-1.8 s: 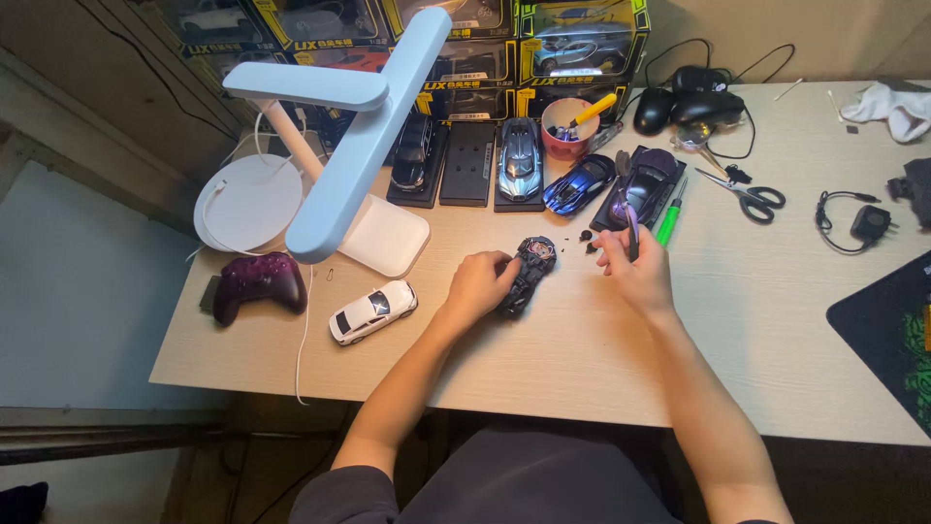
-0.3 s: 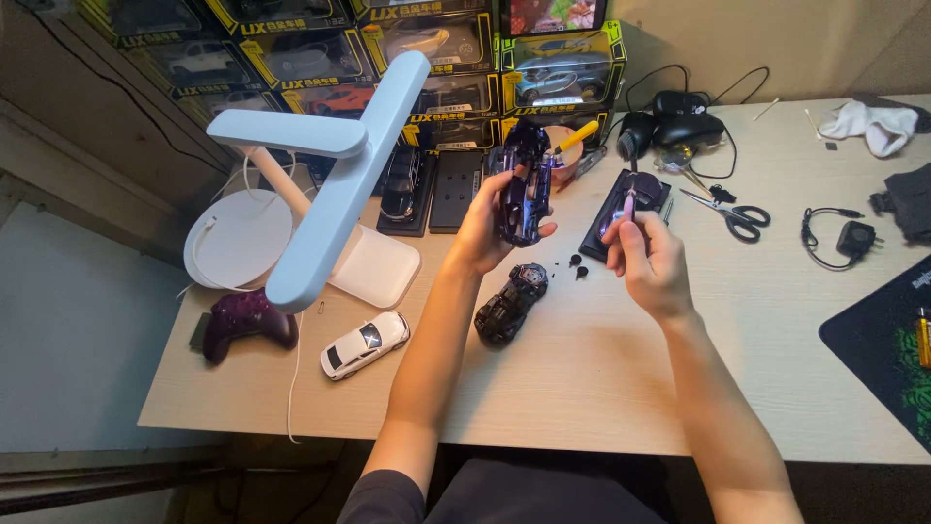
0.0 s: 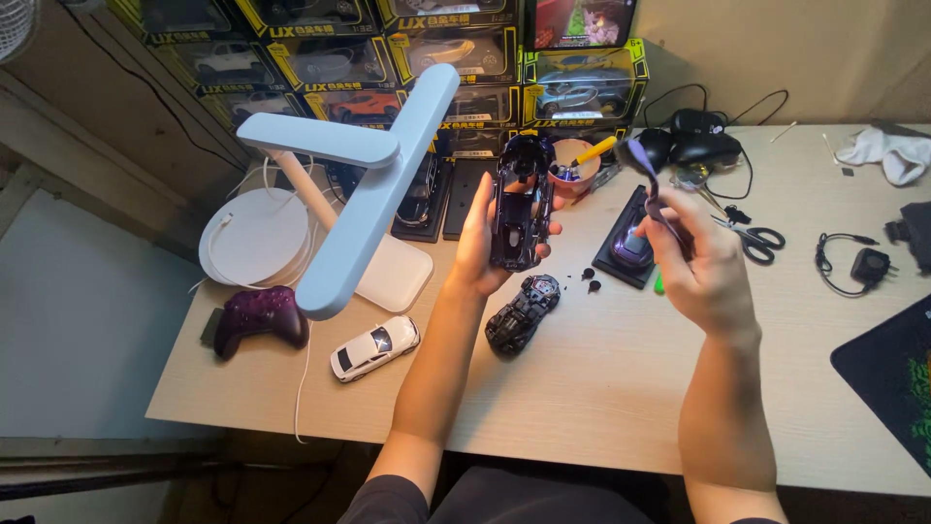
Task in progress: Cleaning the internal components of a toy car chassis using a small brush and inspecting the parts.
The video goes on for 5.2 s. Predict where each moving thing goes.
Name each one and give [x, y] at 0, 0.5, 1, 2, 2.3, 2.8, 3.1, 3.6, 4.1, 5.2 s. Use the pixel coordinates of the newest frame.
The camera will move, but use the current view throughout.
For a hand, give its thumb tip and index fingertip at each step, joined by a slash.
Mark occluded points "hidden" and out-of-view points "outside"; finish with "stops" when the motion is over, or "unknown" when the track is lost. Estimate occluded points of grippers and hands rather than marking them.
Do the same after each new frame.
dark blue toy car body shell: [522, 201] [534, 213] stops
purple toothbrush: [659, 207] [594, 233] [586, 252] [588, 257] [595, 241] [598, 231] [591, 244] [588, 253] [590, 249] [594, 237]
left hand: [489, 173]/[540, 178] [527, 198]/[542, 195] [531, 197]/[544, 192] [530, 201]/[544, 197] [531, 194]/[535, 223] [528, 195]/[546, 216] [529, 195]/[534, 223] [526, 198]/[545, 206] [526, 198]/[543, 207] [524, 193]/[537, 213]
right hand: [654, 221]/[647, 194] [621, 243]/[606, 238] [609, 258]/[595, 257] [611, 263]/[602, 265] [619, 255]/[603, 239] [622, 247]/[607, 231] [615, 261]/[600, 244] [616, 269]/[598, 253] [617, 264]/[599, 247] [616, 253]/[602, 236]

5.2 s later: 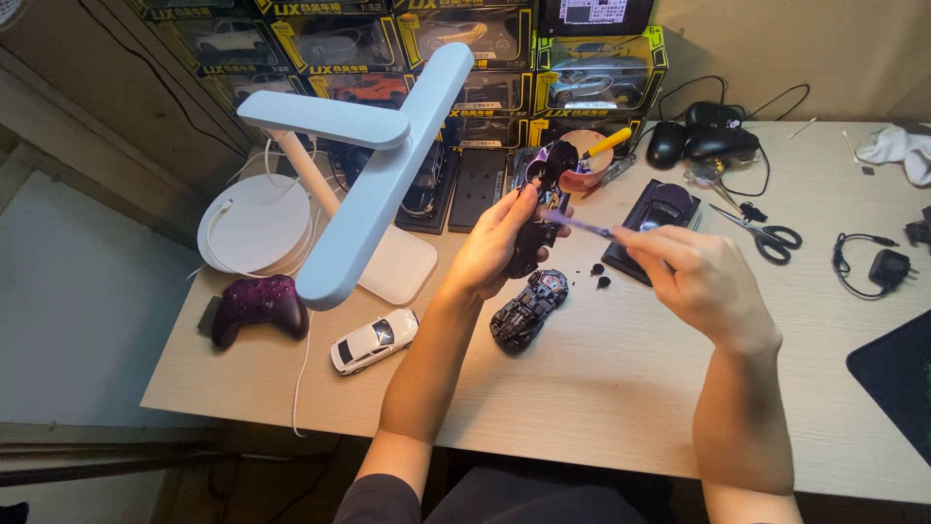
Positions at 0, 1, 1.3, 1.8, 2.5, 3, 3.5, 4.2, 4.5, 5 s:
dark blue toy car body shell: [541, 208] [496, 182] [501, 185] [503, 186] [508, 186] stops
purple toothbrush: [607, 233] [573, 256] [583, 259] [580, 259] [594, 241] [595, 245] [590, 249] [590, 251] [591, 250] [598, 244]
left hand: [534, 185]/[547, 207] [448, 187]/[501, 141] [454, 182]/[527, 155] [459, 180]/[522, 159] [464, 181]/[519, 158] [467, 182]/[523, 158] [470, 182]/[523, 161] [468, 177]/[535, 162] stops
right hand: [629, 250]/[615, 232] [600, 273]/[587, 271] [613, 283]/[593, 258] [608, 281]/[589, 258] [618, 259]/[604, 251] [617, 264]/[598, 255] [611, 264]/[591, 253] [615, 272]/[599, 249] [614, 271]/[598, 248] [623, 268]/[608, 243]

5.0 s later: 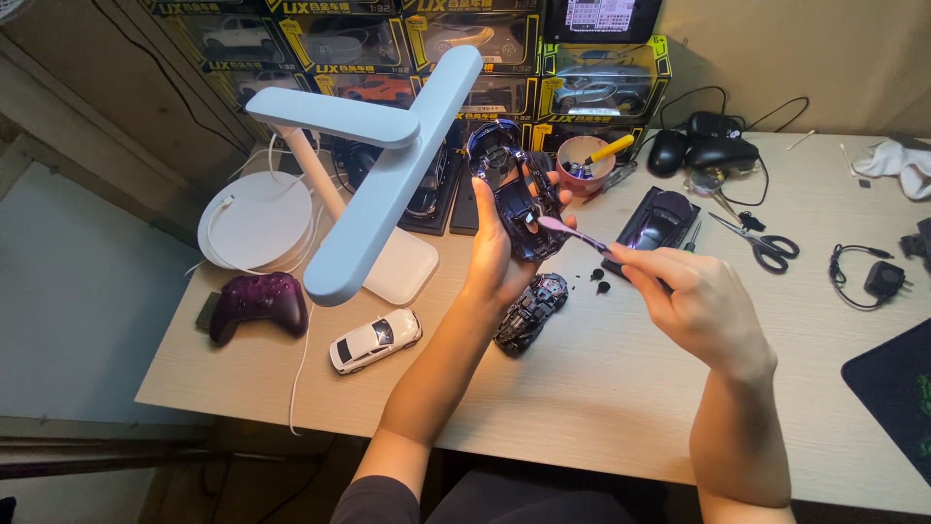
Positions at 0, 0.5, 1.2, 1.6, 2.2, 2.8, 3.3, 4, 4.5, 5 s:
dark blue toy car body shell: [516, 191] [516, 190] [517, 190] [516, 190] [516, 190] [516, 190] [521, 191] [516, 192] [541, 201] [540, 201]
purple toothbrush: [602, 247] [603, 246] [589, 264] [598, 253] [591, 261] [593, 262] [599, 246] [589, 247] stops
left hand: [475, 180]/[541, 166] [476, 177]/[537, 165] [476, 177]/[539, 167] [477, 180]/[540, 169] [474, 177]/[540, 167] [475, 179]/[535, 166] [479, 178]/[557, 176] [474, 185]/[527, 165] [499, 190]/[554, 175] [501, 190]/[551, 174]
right hand: [627, 272]/[613, 247] [626, 271]/[613, 245] [617, 289]/[600, 265] [623, 278]/[607, 253] [620, 285]/[603, 262] [618, 288]/[603, 262] [622, 280]/[612, 251] [610, 274]/[591, 253] [603, 267]/[585, 249] [605, 269]/[587, 255]

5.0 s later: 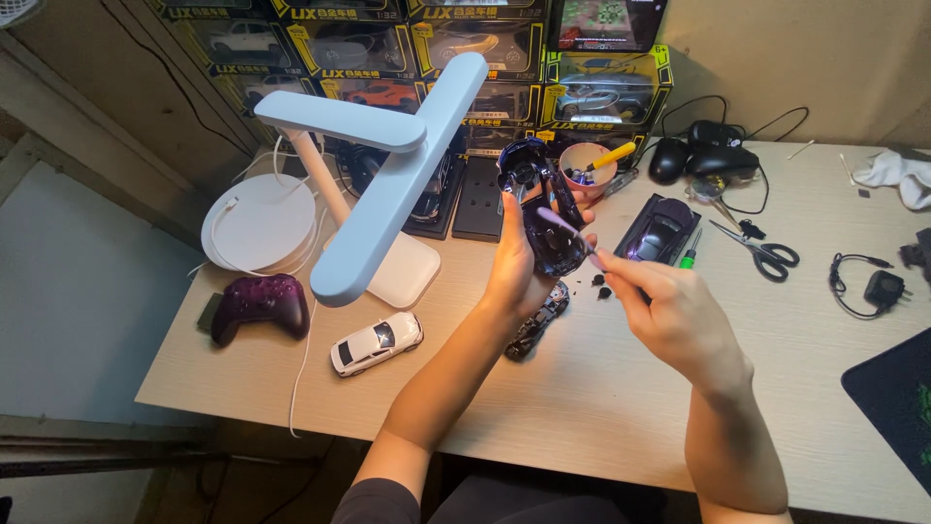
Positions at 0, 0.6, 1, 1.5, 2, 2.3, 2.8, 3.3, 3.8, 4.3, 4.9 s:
purple toothbrush: [591, 249] [598, 246] [594, 251] [598, 248] [589, 259] [583, 261] [584, 261] [582, 256] [575, 260] [581, 255] [615, 238]
left hand: [504, 196]/[554, 180] [504, 193]/[557, 179] [507, 194]/[558, 179] [507, 194]/[560, 181] [508, 192]/[562, 182] [505, 192]/[560, 182] [505, 193]/[560, 182] [506, 193]/[559, 181] [520, 196]/[546, 178] [534, 200]/[567, 183] [512, 191]/[557, 182]
right hand: [607, 274]/[589, 261] [616, 272]/[601, 256] [612, 275]/[595, 259] [613, 273]/[597, 257] [612, 285]/[594, 268] [604, 284]/[586, 269] [606, 287]/[588, 271] [607, 287]/[585, 268] [610, 285]/[583, 275] [614, 286]/[589, 276] [638, 261]/[625, 241]

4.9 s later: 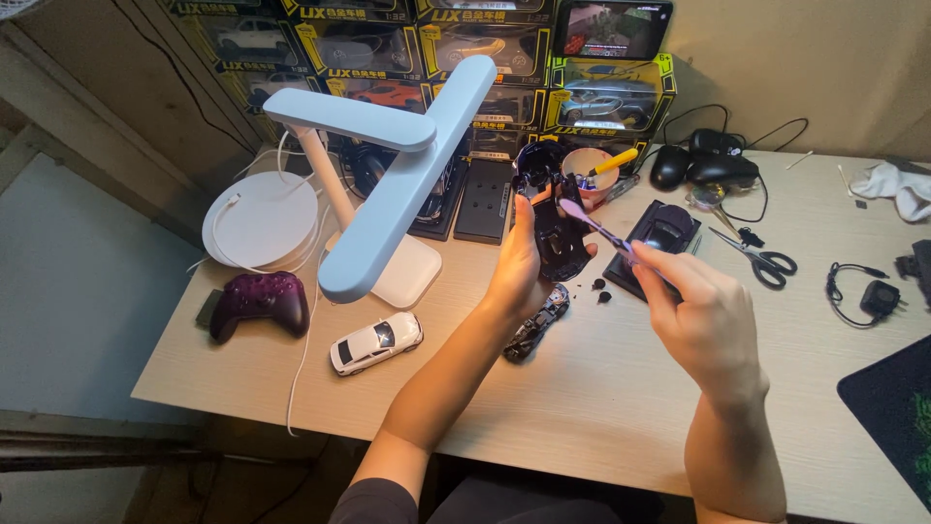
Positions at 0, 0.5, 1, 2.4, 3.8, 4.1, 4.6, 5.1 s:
purple toothbrush: [618, 243] [628, 245] [617, 259] [598, 255] [599, 256] [580, 270] stops
left hand: [517, 194]/[561, 187] [547, 208]/[586, 205] [538, 202]/[578, 194] [484, 193]/[562, 191] [491, 193]/[553, 189] [492, 192]/[557, 186] [486, 192]/[551, 187] [488, 191]/[550, 181]
right hand: [641, 266]/[629, 246] [655, 266]/[648, 245] [644, 281]/[634, 258] [621, 282]/[605, 265] [614, 282]/[597, 264] [602, 295]/[581, 280] stops

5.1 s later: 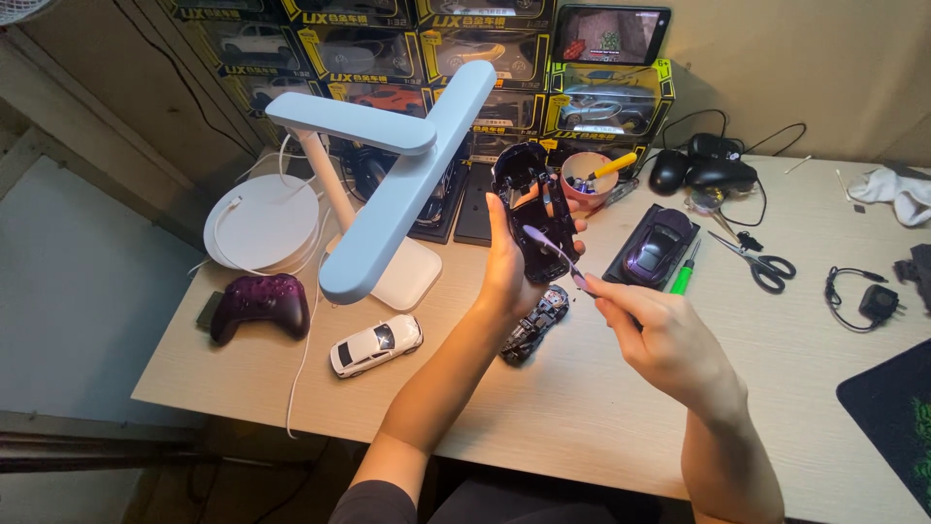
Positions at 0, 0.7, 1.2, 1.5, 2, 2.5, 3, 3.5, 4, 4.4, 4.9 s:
dark blue toy car body shell: [534, 213] [507, 201] [505, 201] [506, 203] [521, 209] [535, 216] [536, 214] [546, 215] [542, 229] [536, 228] [528, 274]
purple toothbrush: [576, 271] [576, 286] [579, 281] [582, 281] [590, 258] [579, 270] [585, 264] [587, 269] [615, 250] [618, 266] [689, 337]
left hand: [488, 193]/[549, 183] [457, 187]/[521, 172] [456, 189]/[522, 172] [458, 187]/[525, 171] [472, 193]/[536, 180] [487, 196]/[550, 191] [486, 195]/[550, 186] [500, 191]/[560, 191] [510, 190]/[572, 227] [507, 186]/[563, 222] [536, 293]/[512, 259]
right hand: [600, 298]/[577, 281] [604, 307]/[581, 292] [604, 304]/[582, 288] [609, 304]/[588, 289] [615, 288]/[594, 268] [601, 299]/[582, 280] [610, 292]/[591, 275] [612, 297]/[593, 281] [640, 279]/[623, 253] [651, 298]/[633, 270] [710, 364]/[698, 344]

